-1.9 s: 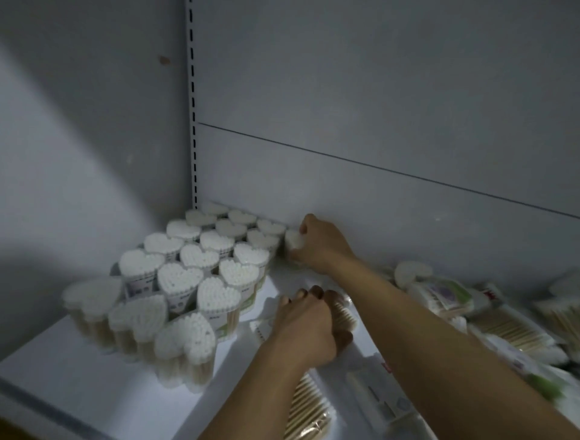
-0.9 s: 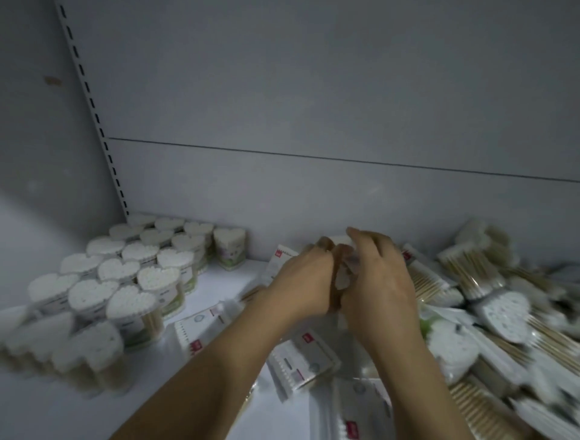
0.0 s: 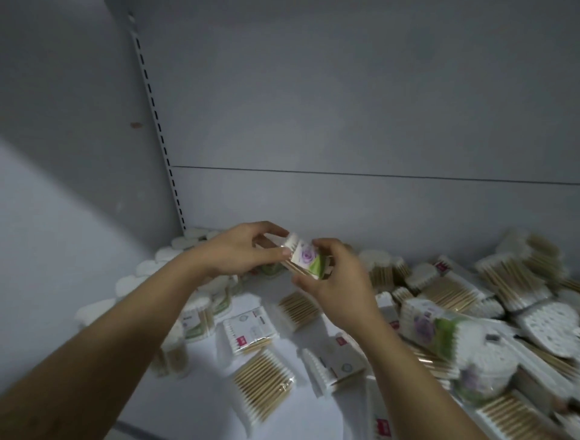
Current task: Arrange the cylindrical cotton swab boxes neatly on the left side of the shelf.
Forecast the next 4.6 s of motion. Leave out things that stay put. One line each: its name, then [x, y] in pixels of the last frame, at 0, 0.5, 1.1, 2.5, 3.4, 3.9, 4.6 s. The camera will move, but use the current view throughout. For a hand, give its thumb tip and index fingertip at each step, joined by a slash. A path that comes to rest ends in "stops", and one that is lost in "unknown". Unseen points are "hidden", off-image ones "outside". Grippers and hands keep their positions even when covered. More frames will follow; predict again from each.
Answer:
heart-shaped cotton swab box: [305, 257] [282, 260] [267, 269] hidden hidden hidden [263, 260]
heart-shaped cotton swab box: [376, 269] [376, 269] [376, 269] [318, 265] [265, 280] [261, 281] [259, 284]
flat bag of cotton swabs: [249, 330] [249, 330] [249, 330] [249, 330] [249, 330] [249, 330] [272, 329]
left hand: [298, 251]/[291, 235] [284, 264]/[297, 234] [270, 264]/[274, 244] [315, 269]/[332, 236] [271, 280]/[273, 253] [269, 284]/[269, 256] [303, 330]/[276, 301]
right hand: [294, 277]/[311, 243] [307, 303]/[315, 280] [304, 310]/[311, 285] [338, 250]/[327, 259] [305, 295]/[312, 271] [311, 295]/[319, 272] [327, 300]/[327, 268]

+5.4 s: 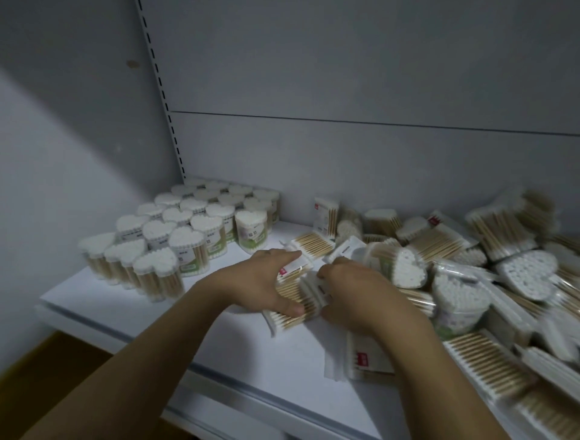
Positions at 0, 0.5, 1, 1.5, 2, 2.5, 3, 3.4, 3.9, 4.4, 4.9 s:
heart-shaped cotton swab box: [397, 265] [383, 262] [351, 215] [255, 198] [237, 243] [240, 242] [239, 240] [241, 242] [241, 238] stops
heart-shaped cotton swab box: [349, 227] [349, 227] [349, 227] [349, 227] [349, 227] [349, 227] [349, 227] [349, 227] [349, 227] [353, 218] [340, 205]
flat bag of cotton swabs: [292, 269] [337, 283] [307, 272] [273, 260] stops
flat bag of cotton swabs: [317, 286] [323, 287] [329, 289] stops
left hand: [304, 312]/[300, 248] [343, 289]/[347, 241] [345, 245]/[351, 169] [255, 196]/[250, 179] [243, 249]/[248, 218] [246, 242]/[250, 213] [246, 246]/[246, 207] [243, 239]/[247, 216] [314, 227]/[307, 210] [363, 224]/[351, 204] [337, 191]/[348, 186]
right hand: [320, 298]/[314, 271] [373, 281]/[392, 244] [332, 221]/[355, 193] [264, 231]/[282, 198] [279, 255]/[287, 227] [272, 259]/[276, 233] [262, 285]/[278, 276] [270, 284]/[281, 273] [316, 246]/[315, 225] [365, 244]/[367, 230] [338, 208]/[381, 163]

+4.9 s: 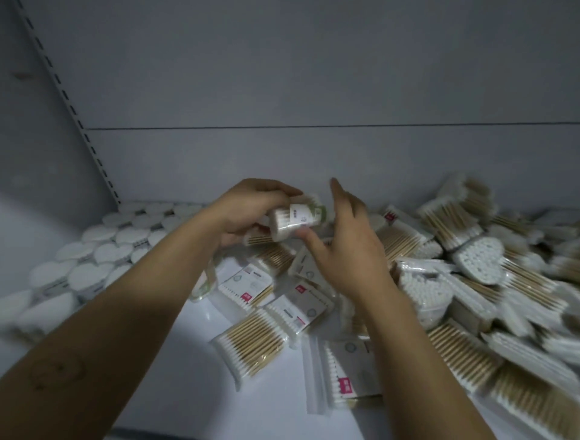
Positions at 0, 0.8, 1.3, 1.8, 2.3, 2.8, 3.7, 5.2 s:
heart-shaped cotton swab box: [297, 220] [192, 290] [184, 302] [175, 294] stops
heart-shaped cotton swab box: [375, 223] [375, 223] [375, 223] [375, 223] [375, 223] [380, 225] [287, 227] [138, 341]
left hand: [292, 204]/[303, 197] [198, 295]/[199, 250] [185, 295]/[194, 260] [262, 282]/[261, 244] [344, 243]/[342, 220] [374, 242]/[388, 210] [304, 206]/[282, 198] [112, 364]/[112, 321]
right hand: [296, 224]/[333, 170] [237, 295]/[241, 246] [238, 298]/[241, 256] [276, 262]/[282, 229] [383, 247]/[389, 218] [378, 244]/[394, 227] [282, 249]/[296, 201] [139, 366]/[162, 317]

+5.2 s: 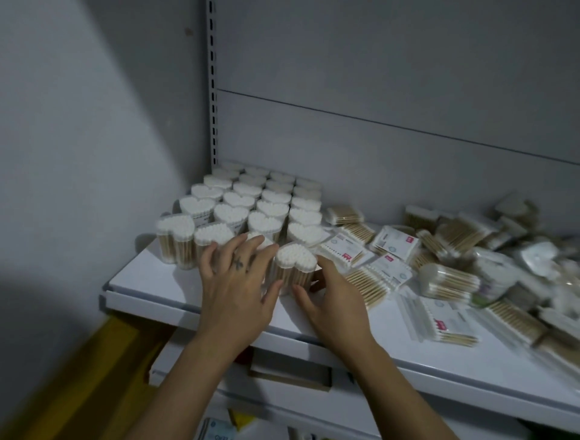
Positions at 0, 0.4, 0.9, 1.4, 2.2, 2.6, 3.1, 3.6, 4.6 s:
heart-shaped cotton swab box: [295, 268] [298, 268] [302, 267] stops
flat bag of cotton swabs: [343, 251] [343, 251] [343, 251] [343, 251] [343, 251] [343, 251] [323, 258] hidden hidden
flat bag of cotton swabs: [366, 286] [366, 286] [366, 286] [366, 286] [366, 286] [368, 268] [366, 272] [362, 268] [418, 291]
flat bag of cotton swabs: [391, 270] [391, 270] [391, 270] [391, 270] [373, 271] [376, 268] [380, 264] hidden hidden
flat bag of cotton swabs: [359, 233] [359, 233] [359, 233] [359, 233] [366, 235] [356, 220] [368, 246] [358, 249] hidden
flat bag of cotton swabs: [344, 215] [344, 215] [344, 215] [344, 215] [358, 212] [365, 210] [382, 238] [377, 232] [399, 229]
flat bag of cotton swabs: [446, 321] [446, 321] [446, 321] [446, 321] [446, 321] [446, 321] [446, 321] [446, 321] [438, 287]
left hand: [278, 281]/[270, 250] [285, 283]/[280, 251] [321, 272]/[315, 241] [392, 255]/[385, 229] [367, 249]/[367, 225] [361, 211]/[369, 204] [356, 252]/[381, 235] [330, 272]/[376, 237] [398, 262]/[411, 209]
right hand: [292, 287]/[306, 255] [291, 286]/[321, 231] [351, 282]/[366, 228] [447, 285]/[443, 248] [366, 299]/[371, 255] [394, 255]/[391, 245] [384, 285]/[381, 266] [359, 275]/[377, 251] [397, 329]/[416, 280]

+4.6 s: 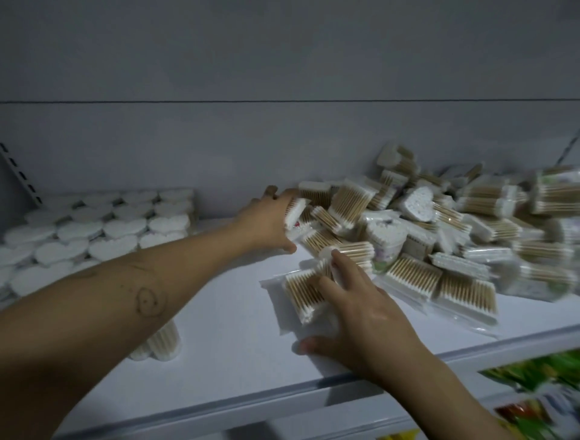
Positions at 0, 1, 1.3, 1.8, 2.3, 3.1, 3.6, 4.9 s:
heart-shaped cotton swab box: [385, 243] [385, 243] [385, 243] [385, 243] [385, 243] [385, 243] [390, 240] [222, 204]
flat bag of cotton swabs: hidden [306, 240] [299, 247] [296, 253] [311, 241] hidden hidden hidden
left hand: [296, 252]/[296, 189] [322, 252]/[300, 195] [320, 211]/[299, 194] [321, 234]/[308, 228] [330, 221]/[313, 203] [423, 176]/[394, 167] [393, 257]/[390, 217] [230, 205]/[219, 185]
right hand: [293, 347]/[305, 276] [398, 166]/[411, 138] [396, 175]/[405, 146] [355, 188]/[358, 126] [322, 219]/[329, 161] [479, 154]/[497, 127] [431, 203]/[426, 167] [258, 246]/[247, 233]

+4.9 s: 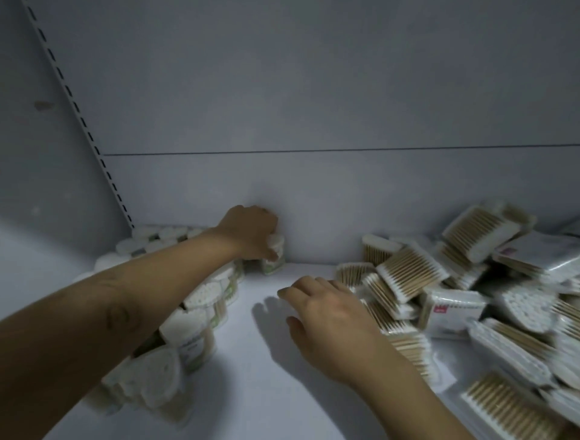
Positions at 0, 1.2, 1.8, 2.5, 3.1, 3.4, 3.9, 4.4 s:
heart-shaped cotton swab box: [527, 306] [531, 303] [514, 270] [379, 252] [272, 265] [265, 273] [259, 266] [260, 266]
left hand: [278, 254]/[271, 231] [561, 308]/[523, 268] [556, 270]/[532, 239] [383, 199]/[374, 231] [274, 268]/[273, 237] [273, 271]/[269, 237] [268, 259]/[260, 239] [261, 281]/[263, 241]
right hand: [290, 317]/[282, 296] outside outside/[579, 284] [388, 290]/[391, 271] [290, 308]/[299, 260] [291, 331]/[295, 294] [275, 330]/[271, 283] [292, 311]/[288, 271]

